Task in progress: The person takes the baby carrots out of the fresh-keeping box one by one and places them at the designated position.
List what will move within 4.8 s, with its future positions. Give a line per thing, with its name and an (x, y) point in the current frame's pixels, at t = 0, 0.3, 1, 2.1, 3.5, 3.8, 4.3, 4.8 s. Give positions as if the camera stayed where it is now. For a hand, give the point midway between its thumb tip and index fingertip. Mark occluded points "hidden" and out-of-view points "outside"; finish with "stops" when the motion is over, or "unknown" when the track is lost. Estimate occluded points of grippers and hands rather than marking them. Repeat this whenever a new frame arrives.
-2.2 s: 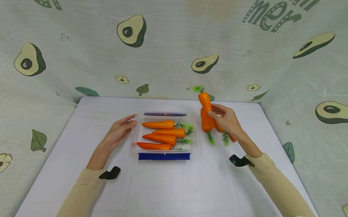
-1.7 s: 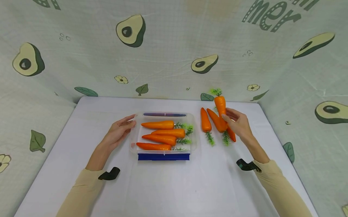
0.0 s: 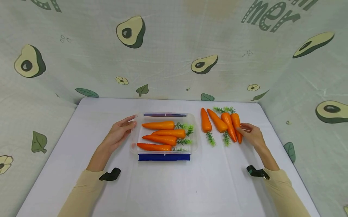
orange carrot with green leaves: (171, 133) (171, 133) (171, 133) (171, 133) (166, 131) (166, 125) (178, 116) (195, 118)
right hand: (242, 127) (242, 126) (227, 119) (186, 123) (173, 133) (174, 129) (183, 123) (200, 125)

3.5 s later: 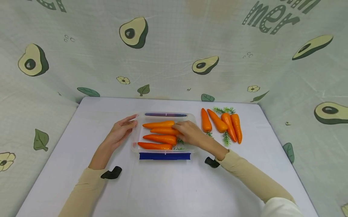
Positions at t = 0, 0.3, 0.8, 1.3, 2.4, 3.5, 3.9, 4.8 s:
orange carrot with green leaves: (167, 131) (167, 124) (179, 116) (196, 117) (209, 140) (207, 147) (211, 151) (211, 151)
right hand: (174, 132) (175, 128) (184, 122) (201, 124) (213, 147) (212, 149) (208, 140) (180, 131)

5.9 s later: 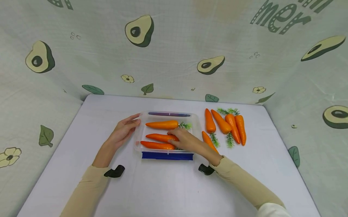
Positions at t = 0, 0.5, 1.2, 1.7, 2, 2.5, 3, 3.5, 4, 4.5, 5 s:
orange carrot with green leaves: (164, 138) (166, 133) (175, 120) (195, 116) (208, 117) (223, 126) (227, 135) (226, 145) (227, 147) (229, 151) (229, 151)
right hand: (168, 139) (170, 137) (178, 126) (197, 122) (211, 123) (226, 132) (232, 143) (229, 149) (229, 149) (228, 140) (216, 129)

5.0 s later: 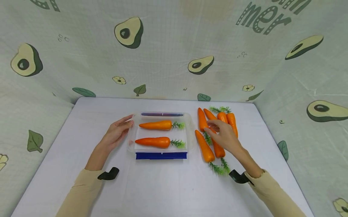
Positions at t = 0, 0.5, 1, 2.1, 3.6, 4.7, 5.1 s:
orange carrot with green leaves: (155, 142) (155, 142) (155, 142) (154, 140) (168, 120) (209, 120) (219, 126)
right hand: (208, 127) (189, 125) (173, 128) (161, 141) (174, 127) (215, 128) (227, 134)

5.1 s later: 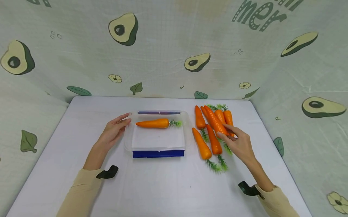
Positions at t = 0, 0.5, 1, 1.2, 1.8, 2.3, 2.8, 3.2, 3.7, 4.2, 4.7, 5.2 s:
orange carrot with green leaves: (216, 123) (225, 131) (230, 141) (230, 144) (228, 144) (223, 133) stops
right hand: (224, 131) (233, 141) (236, 149) (236, 150) (234, 148) (229, 136) (218, 124) (205, 117) (186, 117) (172, 118) (163, 122) (160, 125)

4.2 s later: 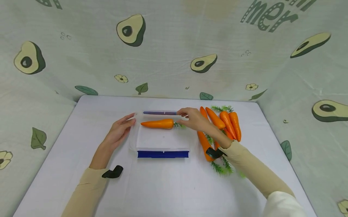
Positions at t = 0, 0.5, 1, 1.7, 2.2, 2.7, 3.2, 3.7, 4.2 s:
orange carrot with green leaves: (160, 124) (160, 124) (159, 124) (158, 126) (161, 125) (166, 119) (174, 110) (191, 106) (209, 112)
right hand: (178, 119) (169, 122) (165, 126) (165, 130) (167, 127) (173, 123) (181, 115) (199, 112) (216, 118)

